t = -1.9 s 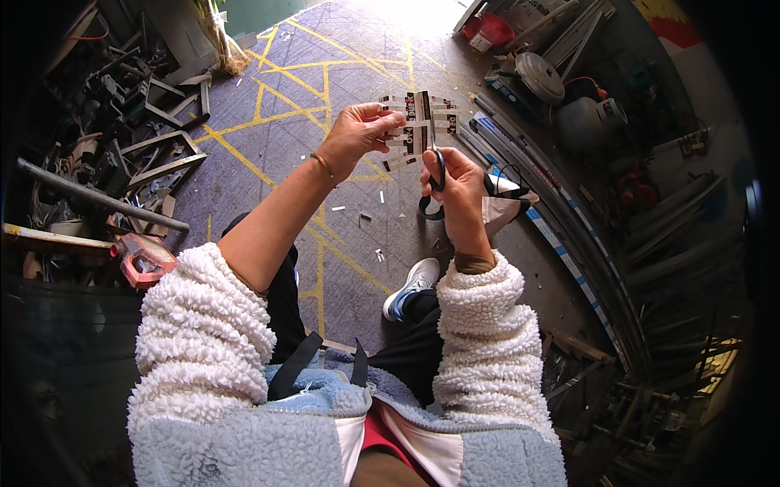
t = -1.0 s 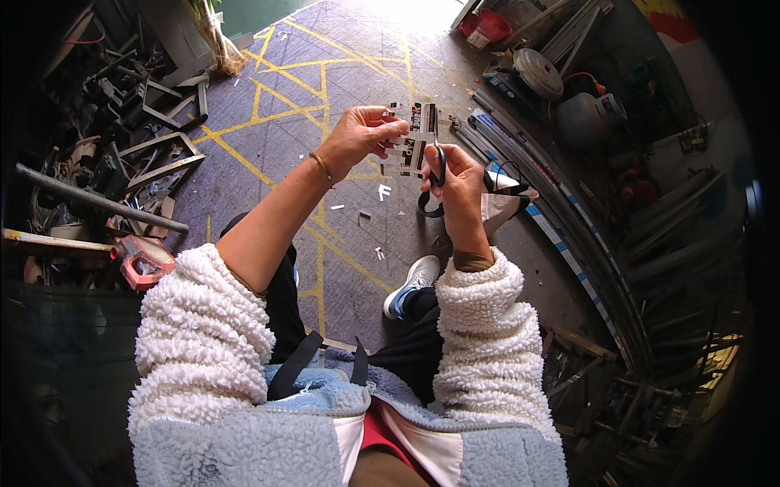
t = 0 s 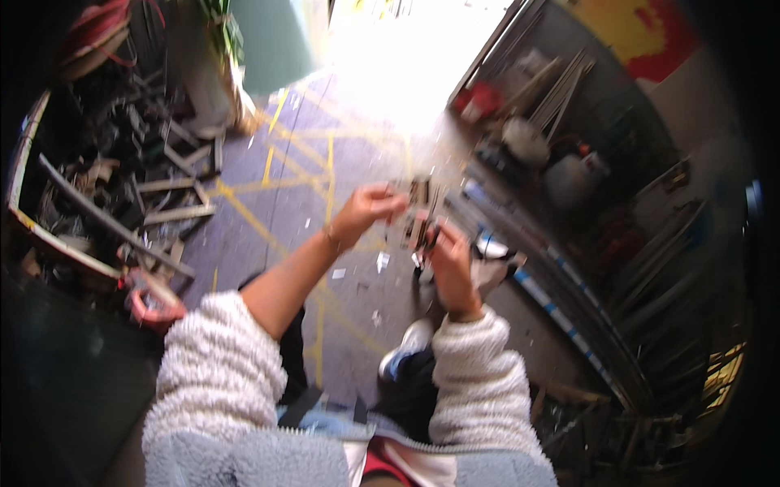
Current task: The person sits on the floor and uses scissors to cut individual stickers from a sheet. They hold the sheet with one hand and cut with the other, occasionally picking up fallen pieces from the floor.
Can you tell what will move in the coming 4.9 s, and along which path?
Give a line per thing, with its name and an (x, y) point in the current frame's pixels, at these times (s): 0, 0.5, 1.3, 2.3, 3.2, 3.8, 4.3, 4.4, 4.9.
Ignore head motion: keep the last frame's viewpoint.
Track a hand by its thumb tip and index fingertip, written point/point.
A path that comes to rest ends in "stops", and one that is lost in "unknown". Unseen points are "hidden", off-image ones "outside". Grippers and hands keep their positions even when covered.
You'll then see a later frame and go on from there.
black-handled scissors: (430, 233) (413, 229) (288, 173) (344, 188) (321, 189) (328, 198) (330, 198) (332, 200) (345, 206)
printed sticker sheet: (417, 209) (404, 221) (265, 195) (344, 186) (333, 195) (326, 201) (329, 201) (331, 200) (344, 201)
thin V-shaped scrap: hidden hidden hidden (429, 312) (429, 312) (429, 312) (426, 309) (417, 306) (391, 252)
left hand: (403, 199)/(405, 204) (397, 202)/(408, 201) (277, 159)/(290, 154) (350, 168)/(347, 174) (327, 177)/(325, 176) (332, 177)/(334, 188) (335, 178)/(333, 185) (337, 179)/(335, 186) (346, 182)/(347, 190)
right hand: (433, 228)/(420, 219) (425, 229)/(406, 217) (415, 274)/(418, 279) (367, 290)/(371, 286) (536, 428)/(538, 431) (422, 314)/(424, 316) (421, 313)/(424, 315) (414, 311)/(416, 312) (387, 264)/(387, 259)

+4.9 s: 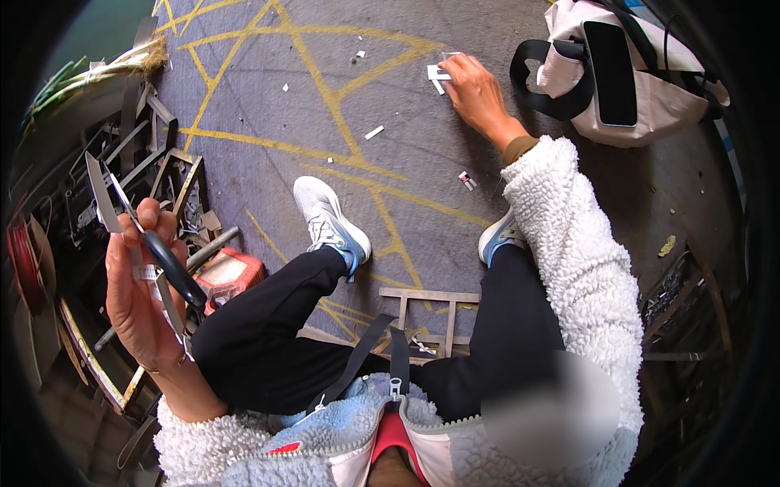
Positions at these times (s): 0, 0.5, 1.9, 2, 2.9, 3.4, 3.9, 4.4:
black-handled scissors: (161, 252) (155, 246) (155, 250) (154, 251) (157, 251) (142, 241) (134, 255) (147, 277)
printed sticker sheet: (144, 270) (139, 265) (141, 270) (141, 271) (142, 271) (140, 282) (138, 289) (143, 303)
white F-shaped scrap: (436, 78) hidden (442, 82) (442, 82) (439, 96) (599, 228) hidden hidden
left hand: (111, 246)/(134, 221) (108, 237)/(130, 234) (109, 243)/(130, 242) (109, 242)/(129, 241) (110, 241)/(130, 241) (118, 228)/(137, 206) (112, 240)/(136, 211) (112, 262)/(125, 254)
right hand: (451, 77)/(447, 70) (439, 70)/(435, 62) (444, 80)/(451, 73) (448, 80)/(456, 75) (442, 82)/(445, 77) (607, 229)/(609, 229) (655, 270)/(652, 278) (464, 177)/(471, 169)

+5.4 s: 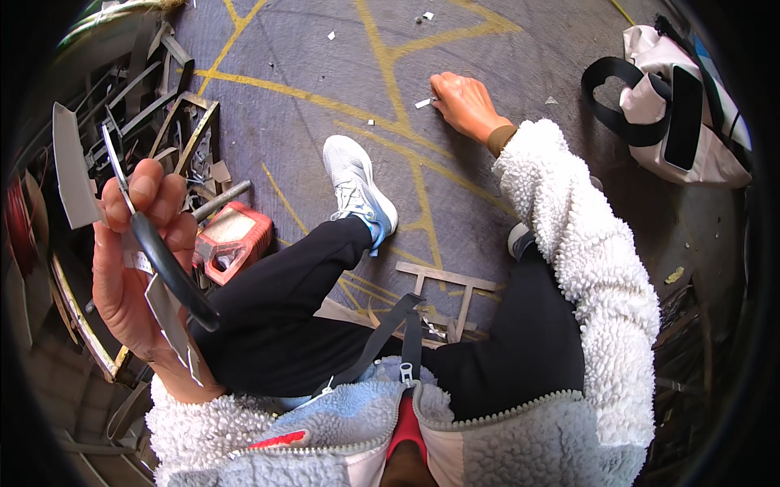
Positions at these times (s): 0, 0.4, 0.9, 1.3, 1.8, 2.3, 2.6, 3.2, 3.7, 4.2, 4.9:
black-handled scissors: (154, 243) (153, 248) (166, 296) (140, 316) (349, 449) hidden (283, 483) outside (342, 484) outside hidden
printed sticker sheet: (134, 259) (133, 263) (147, 320) (142, 339) (305, 448) hidden (130, 442) outside outside (104, 374) outside
small white paper strip: (424, 102) (542, 181) (634, 280) (665, 331) hidden hidden hidden hidden hidden hidden hidden
left hand: (94, 225)/(116, 216) (94, 235)/(114, 222) (104, 297)/(121, 269) (91, 331)/(99, 264) (231, 463)/(246, 450) unknown
right hand: (441, 97)/(443, 93) (444, 98)/(443, 98) (483, 111)/(490, 111) (660, 329)/(658, 331) (647, 432)/(629, 433) unknown

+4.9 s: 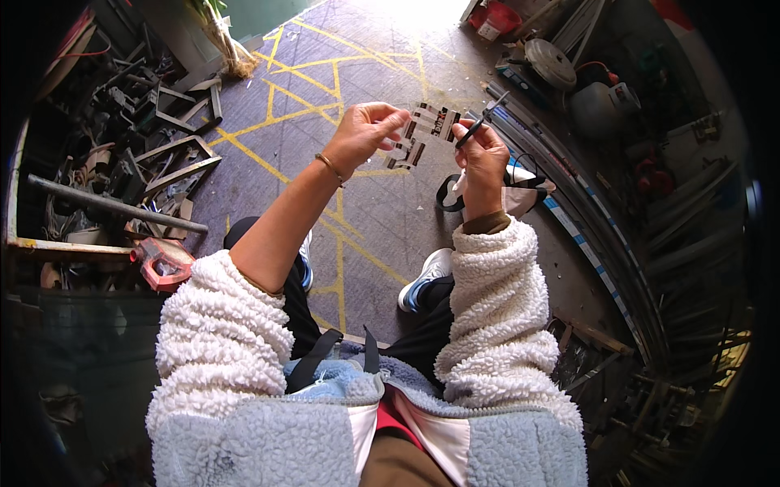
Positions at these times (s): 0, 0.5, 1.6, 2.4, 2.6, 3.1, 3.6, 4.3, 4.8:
black-handled scissors: (475, 127) (479, 126) (408, 149) (408, 151) (408, 151) (412, 147) (421, 140) (430, 140) (425, 148)
printed sticker sheet: (423, 134) (427, 127) (399, 112) (400, 118) (402, 123) (397, 119) (410, 106) (410, 111) (377, 78)
left hand: (410, 114)/(408, 127) (409, 124)/(407, 125) (389, 106)/(387, 105) (388, 102)/(388, 98) (392, 105)/(389, 101) (387, 99)/(387, 97) (399, 110)/(386, 89) (412, 130)/(407, 128) (387, 101)/(388, 107)
right hand: (457, 125)/(460, 123) (462, 123)/(466, 122) (404, 143)/(394, 166) (401, 149)/(393, 164) (400, 149)/(393, 165) (406, 144)/(396, 163) (424, 133)/(405, 156) (444, 134)/(412, 152) (432, 138)/(402, 159)

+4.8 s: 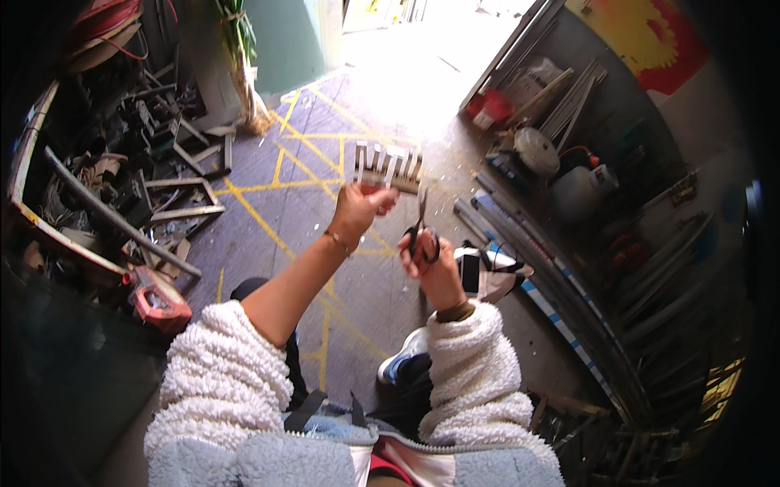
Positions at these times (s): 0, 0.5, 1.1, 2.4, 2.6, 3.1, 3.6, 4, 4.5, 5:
right hand: (431, 230)/(402, 245) (406, 238)/(406, 244) (416, 232)/(404, 242) (409, 239)/(399, 250) (409, 238)/(399, 238) (409, 237)/(400, 242) (418, 233)/(405, 240) stops

